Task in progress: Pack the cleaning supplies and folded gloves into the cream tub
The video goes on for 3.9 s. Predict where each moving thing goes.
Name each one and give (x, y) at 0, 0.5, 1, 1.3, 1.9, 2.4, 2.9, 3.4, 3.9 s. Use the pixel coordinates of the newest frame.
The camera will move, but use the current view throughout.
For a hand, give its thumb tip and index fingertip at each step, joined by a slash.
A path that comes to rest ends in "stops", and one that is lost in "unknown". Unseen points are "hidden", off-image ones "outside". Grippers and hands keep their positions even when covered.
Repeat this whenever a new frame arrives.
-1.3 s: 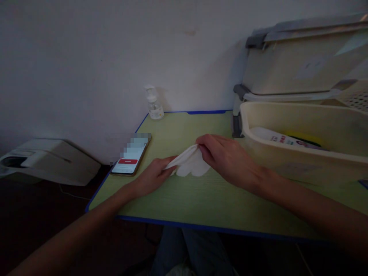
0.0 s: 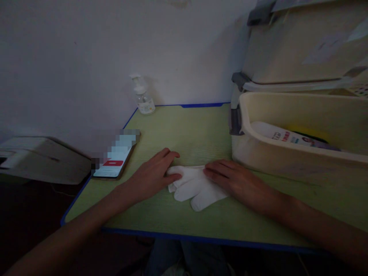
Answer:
white rubber glove: (197, 185) (203, 187) (205, 188) (206, 188) (205, 185) (197, 174) (201, 180) stops
left hand: (179, 172)/(180, 159) (201, 192)/(207, 166) (198, 199)/(212, 173) (197, 196)/(214, 180) (201, 210)/(209, 184) (216, 211)/(207, 196) (200, 199)/(199, 203) (199, 181)/(198, 190) (194, 177)/(197, 182)
right hand: (216, 174)/(205, 173) (215, 176)/(203, 174) (220, 173)/(212, 174) (217, 195)/(218, 198) (212, 192)/(208, 195) (208, 195)/(213, 198) (215, 193)/(217, 196) (217, 185)/(217, 195) (218, 180)/(218, 187)

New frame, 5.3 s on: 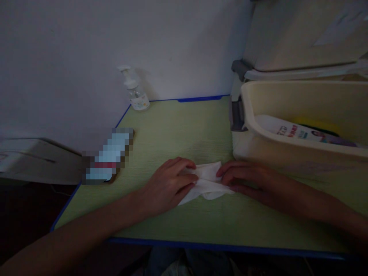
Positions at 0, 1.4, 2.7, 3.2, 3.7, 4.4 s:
right hand: (230, 184)/(221, 187) (229, 188)/(228, 195) (241, 192)/(217, 189) (253, 190)/(222, 197) (251, 185)/(220, 191) (233, 190)/(214, 184)

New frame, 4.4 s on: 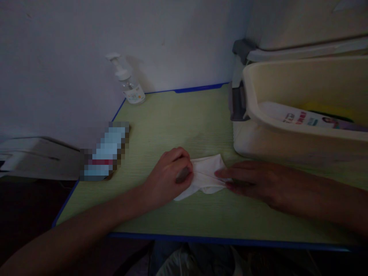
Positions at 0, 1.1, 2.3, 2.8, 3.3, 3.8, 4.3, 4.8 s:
white rubber glove: (202, 176) (202, 174) (208, 168) (205, 169) (206, 168) (204, 168) (194, 164) (194, 166)
left hand: (191, 169)/(191, 174) (188, 181)/(197, 179) (193, 186)/(202, 171) (193, 188)/(201, 171) (192, 188)/(202, 172) (192, 187)/(203, 172) (188, 156)/(184, 138) (190, 159)/(187, 157)
right hand: (233, 184)/(214, 178) (215, 180)/(218, 165) (226, 162)/(219, 155) (226, 165)/(211, 168) (228, 167)/(208, 173) (209, 166)/(210, 166) (203, 154)/(204, 130) (200, 157)/(196, 148)

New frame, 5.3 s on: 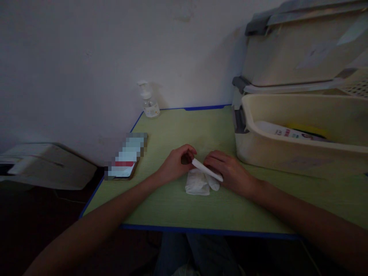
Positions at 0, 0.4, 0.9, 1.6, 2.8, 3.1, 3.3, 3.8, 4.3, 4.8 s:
white rubber glove: (202, 178) (200, 180) (202, 179) (200, 183) (205, 188) (204, 188) (207, 189) (206, 188) (210, 189) (211, 190)
left hand: (195, 165)/(196, 157) (193, 165)/(193, 165) (196, 184)/(200, 161) (192, 186)/(202, 162) (203, 181)/(212, 166) (201, 183)/(209, 170) (206, 180)/(214, 178) (205, 190)/(211, 175) (204, 191)/(216, 177) (203, 194)/(215, 177)
right hand: (206, 167)/(204, 172) (205, 173)/(201, 173) (205, 171)/(202, 173) (205, 178)/(198, 176) (224, 178)/(207, 181) (221, 180)/(207, 184) (220, 181)/(206, 186) (222, 179)/(209, 184) (227, 168)/(223, 176) (226, 170)/(223, 178)

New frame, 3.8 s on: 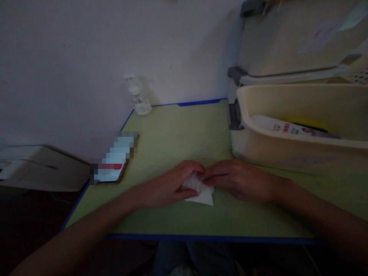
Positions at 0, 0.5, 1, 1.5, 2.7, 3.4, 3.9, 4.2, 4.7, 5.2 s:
white rubber glove: (200, 189) (204, 191) (205, 192) (204, 194) (201, 170) (196, 171) (200, 175) (200, 179) (200, 173) (199, 171)
left hand: (197, 192)/(205, 176) (197, 193)/(210, 177) (196, 196)/(210, 177) (198, 197)/(210, 178) (198, 179)/(197, 163) (182, 167)/(191, 173) (186, 169)/(195, 171) (188, 176)/(189, 150) (191, 169)/(186, 166) (191, 165)/(183, 158)
right hand: (216, 180)/(202, 185) (221, 169)/(217, 176) (220, 170)/(217, 178) (200, 187)/(202, 170) (203, 177)/(211, 160) (201, 167)/(198, 157) (199, 172)/(202, 159) (198, 176)/(203, 163) (199, 173)/(207, 161) (200, 169)/(208, 161)

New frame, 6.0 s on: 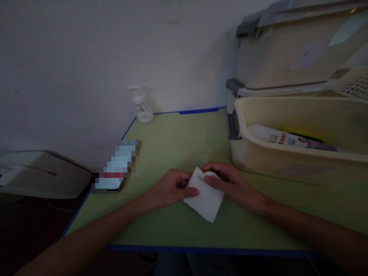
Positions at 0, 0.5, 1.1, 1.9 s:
right hand: (200, 180)/(201, 179) (201, 176)/(206, 188) (205, 171)/(206, 178) (203, 172)/(208, 180)

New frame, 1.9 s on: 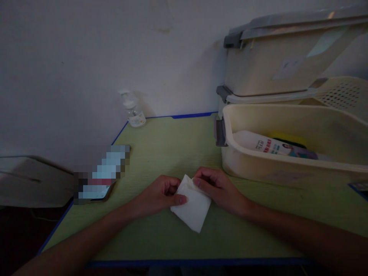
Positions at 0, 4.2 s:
white rubber glove: (191, 203) (284, 153)
left hand: (190, 201)/(187, 199) (272, 133)/(266, 139)

